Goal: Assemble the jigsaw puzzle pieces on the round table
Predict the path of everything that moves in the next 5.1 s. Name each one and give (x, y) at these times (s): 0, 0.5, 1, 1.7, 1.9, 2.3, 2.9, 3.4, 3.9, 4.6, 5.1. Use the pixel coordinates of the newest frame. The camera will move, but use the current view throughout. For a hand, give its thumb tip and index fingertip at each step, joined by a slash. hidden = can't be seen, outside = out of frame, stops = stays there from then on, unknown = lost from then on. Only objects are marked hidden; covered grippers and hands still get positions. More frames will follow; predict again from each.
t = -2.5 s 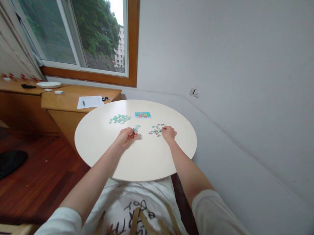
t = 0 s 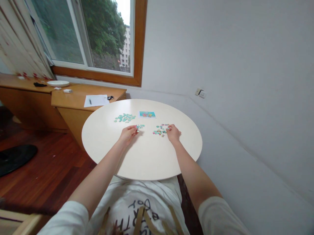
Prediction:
small turquoise puzzle piece: (138, 128) (138, 128) (138, 127) (139, 128) (139, 127) (141, 130) (144, 134) stops
left hand: (139, 128)/(137, 127) (138, 128)/(137, 127) (139, 128)/(137, 128) (140, 128)/(137, 128) (140, 128)/(137, 128) (143, 131)/(140, 130) (144, 134)/(142, 133) (143, 136)/(142, 135) (142, 136)/(143, 135) (140, 136)/(141, 135) (140, 134)/(141, 134)
right hand: (168, 130)/(168, 128) (167, 130)/(165, 128) (167, 128)/(165, 128) (167, 128)/(165, 125) (166, 127)/(166, 125) (167, 127)/(165, 126) (165, 129)/(163, 128) (162, 130)/(161, 129) stops

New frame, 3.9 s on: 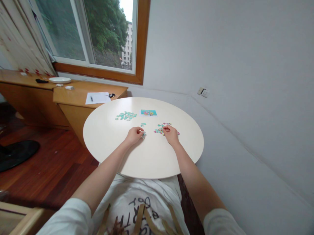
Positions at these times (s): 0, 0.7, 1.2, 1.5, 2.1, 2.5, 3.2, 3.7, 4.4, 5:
small turquoise puzzle piece: (145, 134) (144, 134) (143, 133) (142, 131) (142, 131) (141, 130) (131, 128) (136, 131) (143, 135) (145, 134)
joined turquoise puzzle pieces: (143, 124) (143, 124) (143, 124) (143, 124) (143, 124) (143, 124) (143, 125) (142, 131) (149, 131) (146, 134)
left hand: (143, 134)/(144, 133) (141, 134)/(143, 134) (141, 132)/(142, 133) (140, 131)/(141, 130) (139, 130)/(140, 129) (139, 129)/(139, 128) (133, 125)/(131, 125) (132, 125)/(132, 125) (140, 133)/(142, 133) (141, 135)/(143, 136)
right hand: (162, 129)/(162, 130) (163, 128)/(163, 128) (164, 129)/(163, 127) (165, 129)/(164, 126) (167, 128)/(166, 124) (167, 128)/(166, 124) (144, 128)/(142, 127) (145, 137)/(142, 135) (148, 132)/(147, 129) (146, 134)/(146, 132)

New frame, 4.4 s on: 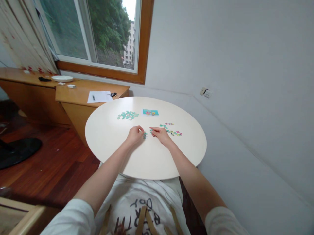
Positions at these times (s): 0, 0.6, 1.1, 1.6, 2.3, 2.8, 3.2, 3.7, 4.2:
joined turquoise puzzle pieces: (151, 131) (149, 134) stops
right hand: (150, 132)/(149, 129) (148, 134)/(148, 132) (147, 135)/(146, 134) stops

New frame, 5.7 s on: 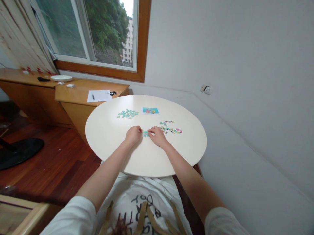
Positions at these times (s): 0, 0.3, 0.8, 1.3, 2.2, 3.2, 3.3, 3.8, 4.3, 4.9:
joined turquoise puzzle pieces: (146, 133) (145, 133) (146, 134) (146, 133) (146, 132) (146, 126) stops
left hand: (140, 132)/(141, 132) (140, 132)/(141, 132) (141, 133)/(142, 132) (141, 133)/(142, 133) (135, 124)/(136, 124) (135, 129)/(132, 124) (135, 129)/(132, 124) (135, 129)/(133, 123) (140, 127)/(139, 125) (147, 132)/(144, 128)
right hand: (148, 133)/(146, 132) (146, 135)/(147, 132) (145, 134)/(148, 133) (146, 135)/(148, 133) (146, 135)/(145, 134) (147, 128)/(146, 127) (148, 128)/(145, 127) (150, 129)/(145, 129) (149, 128)/(145, 125) (146, 129)/(144, 129)

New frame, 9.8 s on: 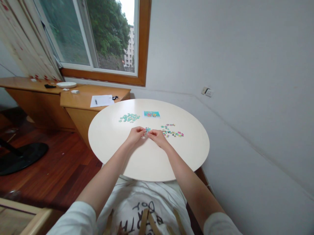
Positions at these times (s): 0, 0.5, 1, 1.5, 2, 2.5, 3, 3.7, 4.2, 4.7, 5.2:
right hand: (147, 134)/(147, 136) (147, 134)/(148, 137) (147, 134)/(148, 136) (149, 132)/(149, 134) (149, 132)/(149, 134) (149, 133)/(149, 134) (148, 132)/(150, 135) (148, 132)/(149, 134) (149, 131)/(150, 131) (149, 132)/(150, 131) (165, 126)/(164, 125)

